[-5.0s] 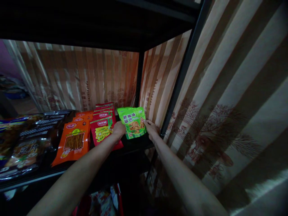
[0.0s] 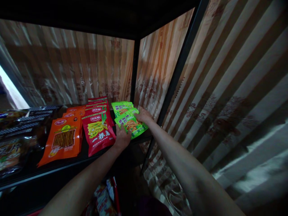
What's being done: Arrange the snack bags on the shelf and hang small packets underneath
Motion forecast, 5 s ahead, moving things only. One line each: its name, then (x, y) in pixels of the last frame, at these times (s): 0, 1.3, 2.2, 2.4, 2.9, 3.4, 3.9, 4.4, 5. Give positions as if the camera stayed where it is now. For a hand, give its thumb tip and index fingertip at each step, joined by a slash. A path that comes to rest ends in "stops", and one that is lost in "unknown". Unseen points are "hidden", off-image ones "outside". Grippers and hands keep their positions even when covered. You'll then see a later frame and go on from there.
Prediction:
left hand: (129, 130)/(121, 125) (131, 136)/(125, 122) (132, 136)/(126, 122) (132, 138)/(126, 123) (130, 139)/(125, 125) (131, 141)/(126, 126) (100, 148)/(96, 135) (98, 131)/(90, 124) (96, 126)/(87, 120)
right hand: (134, 114)/(137, 108) (136, 115)/(136, 117) (134, 115)/(135, 116) (134, 116)/(135, 117) (135, 117)/(136, 118) (136, 116)/(136, 117) (106, 124)/(106, 120) unknown

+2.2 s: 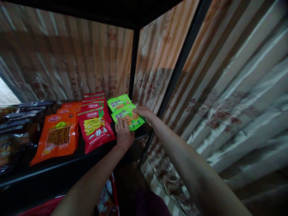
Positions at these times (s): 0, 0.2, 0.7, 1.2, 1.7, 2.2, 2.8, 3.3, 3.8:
left hand: (130, 132)/(124, 118) (130, 134)/(124, 120) (129, 135)/(123, 121) (129, 137)/(124, 122) (98, 145)/(92, 132) (95, 128)/(86, 121) (93, 122)/(84, 117) (94, 126)/(85, 118) (103, 172)/(111, 162)
right hand: (132, 111)/(133, 112) (133, 112)/(134, 113) (133, 113)/(134, 114) (134, 112)/(135, 113) (103, 120)/(103, 117) unknown

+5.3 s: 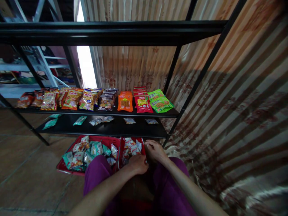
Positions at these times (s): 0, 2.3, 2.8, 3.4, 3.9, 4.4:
small white snack packet with striped edges: (130, 121) (128, 126) (136, 125) (139, 128) (136, 128) (134, 134)
left hand: (147, 164)/(147, 163) (132, 147)/(134, 146) (133, 131)/(132, 130) (138, 125)/(136, 124) (131, 124)/(131, 124) (134, 134)/(132, 134)
right hand: (149, 145)/(144, 145) (130, 128)/(128, 124) (137, 126)/(138, 124) (141, 127)/(140, 128) (141, 130)/(141, 127) (141, 127)/(141, 129)

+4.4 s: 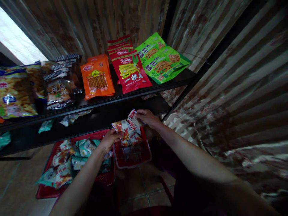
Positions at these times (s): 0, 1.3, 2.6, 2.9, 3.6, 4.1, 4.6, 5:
small white snack packet with striped edges: (126, 128) (128, 128) (128, 130) (119, 121) (119, 118) (120, 117) (130, 127) (133, 126)
left hand: (125, 131)/(123, 129) (120, 132)/(121, 133) (120, 121)/(122, 120) (109, 119)/(111, 120) (109, 118)/(112, 118) (120, 122)/(118, 119) (128, 131)/(126, 124) (130, 131)/(130, 128)
right hand: (135, 115)/(134, 116) (132, 112)/(132, 115) (129, 111)/(128, 111) (128, 121)/(129, 120) (130, 122)/(132, 121) (128, 125)/(130, 122) (130, 118)/(129, 117) (133, 113)/(133, 115)

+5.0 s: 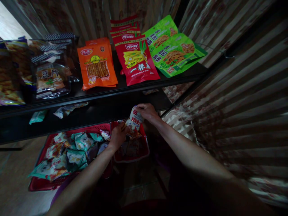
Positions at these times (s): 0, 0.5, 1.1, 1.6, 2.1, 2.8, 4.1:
small white snack packet with striped edges: (134, 122) (124, 114) (119, 112) (121, 111) (121, 111) (122, 112) (117, 115)
left hand: (130, 127)/(131, 124) (122, 122)/(121, 122) (118, 121)/(117, 120) (117, 120)/(118, 119) (118, 118)/(116, 120) (119, 119)/(117, 122) (122, 120)/(119, 116)
right hand: (135, 108)/(134, 110) (135, 108)/(136, 104) (131, 118)/(129, 116) (132, 116)/(131, 115) (131, 116)/(131, 115) (130, 116)/(131, 113) (124, 122)/(122, 121)

